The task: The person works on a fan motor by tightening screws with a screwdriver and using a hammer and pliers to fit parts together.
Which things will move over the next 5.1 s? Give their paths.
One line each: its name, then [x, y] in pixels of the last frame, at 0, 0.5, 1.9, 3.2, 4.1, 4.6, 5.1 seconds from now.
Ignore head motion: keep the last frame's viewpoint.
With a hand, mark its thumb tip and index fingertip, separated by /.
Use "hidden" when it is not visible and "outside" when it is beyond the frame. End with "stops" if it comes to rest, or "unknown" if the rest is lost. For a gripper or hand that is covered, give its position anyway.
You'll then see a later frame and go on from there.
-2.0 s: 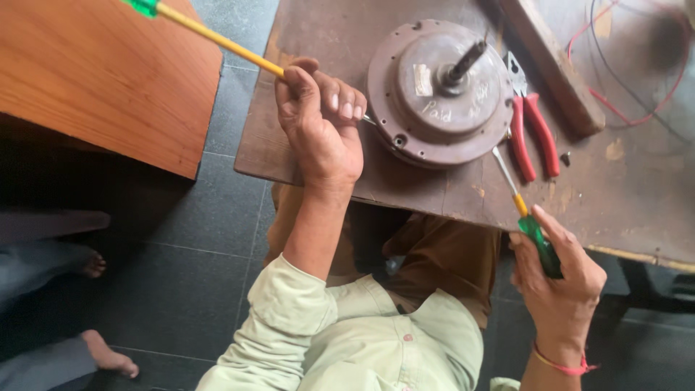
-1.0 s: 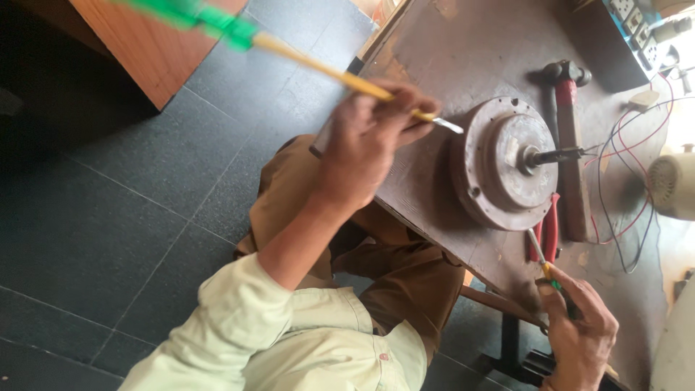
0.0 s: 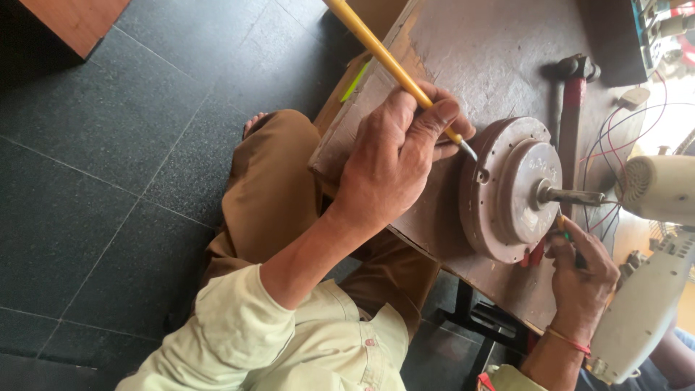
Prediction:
round brown fan motor: [510, 190] [510, 190] [510, 190] [523, 164] [493, 160] [505, 154] [497, 153]
long yellow screwdriver with green handle: [369, 41] [349, 60] [518, 28] [580, 86] stops
short yellow screwdriver with green handle: [566, 230] [563, 224] [574, 232] [549, 285] [530, 287] [519, 268] [535, 270]
left hand: [450, 105]/[454, 109] [451, 123]/[459, 131] [529, 122]/[516, 120] [563, 194]/[592, 112] [569, 142]/[546, 115] [582, 137]/[567, 116] [570, 129]/[549, 128]
right hand: [558, 240]/[563, 222] [558, 233]/[565, 218] [568, 247]/[581, 227] [538, 304]/[558, 282] [515, 299]/[537, 276] [495, 283]/[536, 267] [515, 300]/[546, 268]

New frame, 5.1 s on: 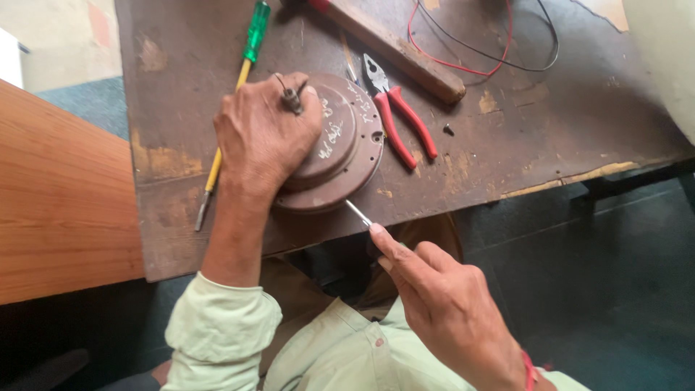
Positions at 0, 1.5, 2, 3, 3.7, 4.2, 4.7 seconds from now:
round brown fan motor: [317, 142] [292, 142] [292, 144] [316, 172] [317, 184] [311, 177] [308, 154]
short yellow screwdriver with green handle: [379, 232] [409, 170] [398, 194] [416, 209] [405, 217] [431, 222] [423, 190]
left hand: [300, 94]/[307, 96] [307, 105]/[318, 79] [313, 124]/[329, 96] [337, 148]/[297, 90] [321, 165]/[320, 133] [315, 151]/[315, 126] [322, 123]/[332, 119]
right hand: [392, 271]/[379, 225] [408, 186]/[399, 159] [395, 210]/[391, 178] [410, 223]/[408, 186] [390, 226]/[388, 187] [441, 244]/[423, 205] [430, 208]/[408, 175]

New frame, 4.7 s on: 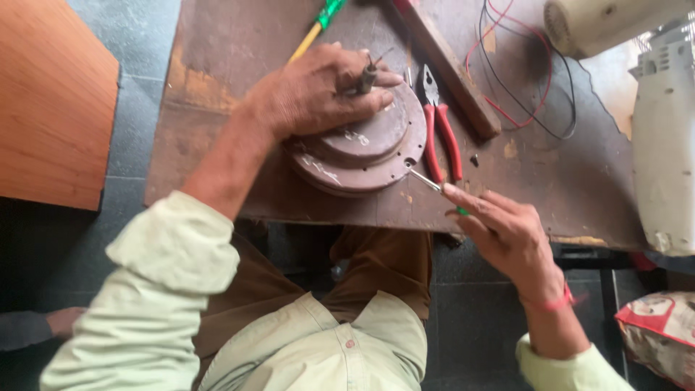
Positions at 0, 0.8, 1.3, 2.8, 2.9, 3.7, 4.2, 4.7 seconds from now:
round brown fan motor: [356, 130] [373, 123] [363, 114] [372, 138] [374, 135] [361, 144] [361, 125] [363, 134]
short yellow screwdriver with green handle: [455, 202] [463, 176] [472, 175] [432, 216] [429, 220] [440, 197] [471, 173] [471, 179]
left hand: [384, 105]/[390, 105] [414, 103]/[378, 91] [288, 43]/[282, 21] [389, 125]/[378, 85] [393, 120]/[370, 87] [375, 126]/[366, 120] [378, 98]/[379, 95] [387, 108]/[390, 80]
right hand: [453, 221]/[448, 183] [463, 186]/[461, 166] [470, 186]/[468, 174] [427, 234]/[443, 194] [418, 241]/[439, 200] [430, 209]/[433, 180] [476, 188]/[468, 157] [469, 195]/[465, 164]

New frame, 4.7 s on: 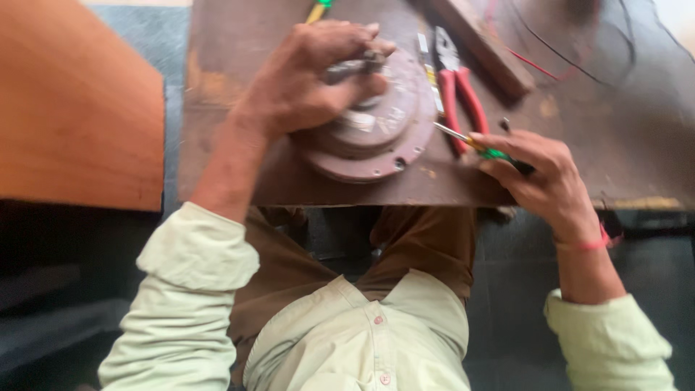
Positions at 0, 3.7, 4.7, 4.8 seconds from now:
round brown fan motor: [366, 114] [347, 91] [332, 99] [338, 100]
long yellow screwdriver with green handle: [314, 15] [175, 150] [17, 145] [37, 142]
short yellow screwdriver with green handle: [484, 149] [473, 160] [453, 174] [443, 191]
left hand: [382, 83]/[383, 56] [106, 158]/[153, 169] [23, 173]/outside [12, 167]/[50, 101]
right hand: [484, 165]/[475, 133] [470, 169]/[472, 148] [450, 184]/[449, 159] [441, 200]/[436, 173]

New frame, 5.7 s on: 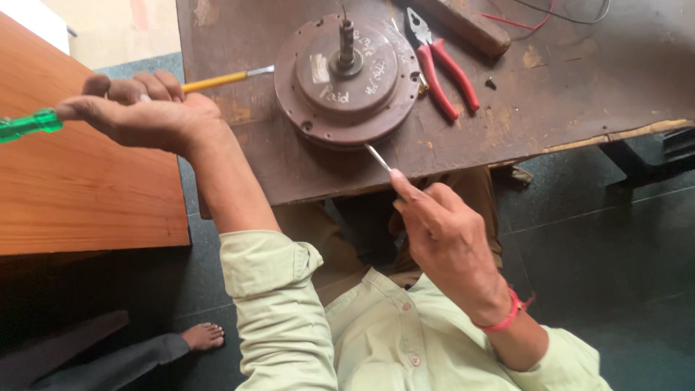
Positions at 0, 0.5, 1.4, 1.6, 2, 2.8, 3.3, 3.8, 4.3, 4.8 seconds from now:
round brown fan motor: [346, 80] [360, 79] [329, 96] [330, 90] [346, 92] [367, 85] [365, 75] [377, 79] [378, 90] [374, 83]
long yellow screwdriver with green handle: [119, 101] [158, 129] [119, 112] [111, 107] [149, 90] [150, 88] [142, 50] [146, 89] [142, 42] [131, 68]
short yellow screwdriver with green handle: [401, 185] [435, 181] [440, 178] [429, 185] [441, 172] [429, 194] [427, 191] [439, 194] [470, 164] [495, 147]
left hand: [57, 118]/[107, 77] [96, 148]/[140, 110] [102, 118]/[127, 76] [163, 93]/[182, 67] [176, 84]/[212, 80] [186, 66]/[220, 71] [194, 38]/[220, 44] [204, 60]/[222, 67] [229, 54]/[239, 56] [200, 66]/[232, 61]
right hand: [400, 207]/[393, 169] [439, 195]/[428, 162] [439, 191]/[426, 156] [426, 198]/[423, 163] [444, 192]/[434, 156] [421, 215]/[425, 175] [425, 212]/[430, 172] [436, 213]/[442, 177] [476, 180]/[461, 153] [543, 129]/[530, 132]

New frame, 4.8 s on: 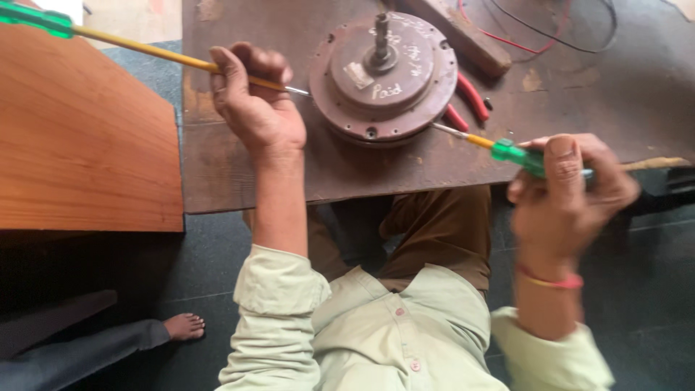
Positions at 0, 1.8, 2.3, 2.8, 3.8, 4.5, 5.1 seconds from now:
round brown fan motor: [382, 78] hidden hidden [344, 73] [367, 74] [345, 74] [343, 78]
long yellow screwdriver with green handle: [147, 50] hidden hidden hidden [142, 14] [153, 2] [149, 15]
short yellow screwdriver with green handle: [502, 150] hidden hidden [409, 165] [401, 199] [460, 188] [468, 77]

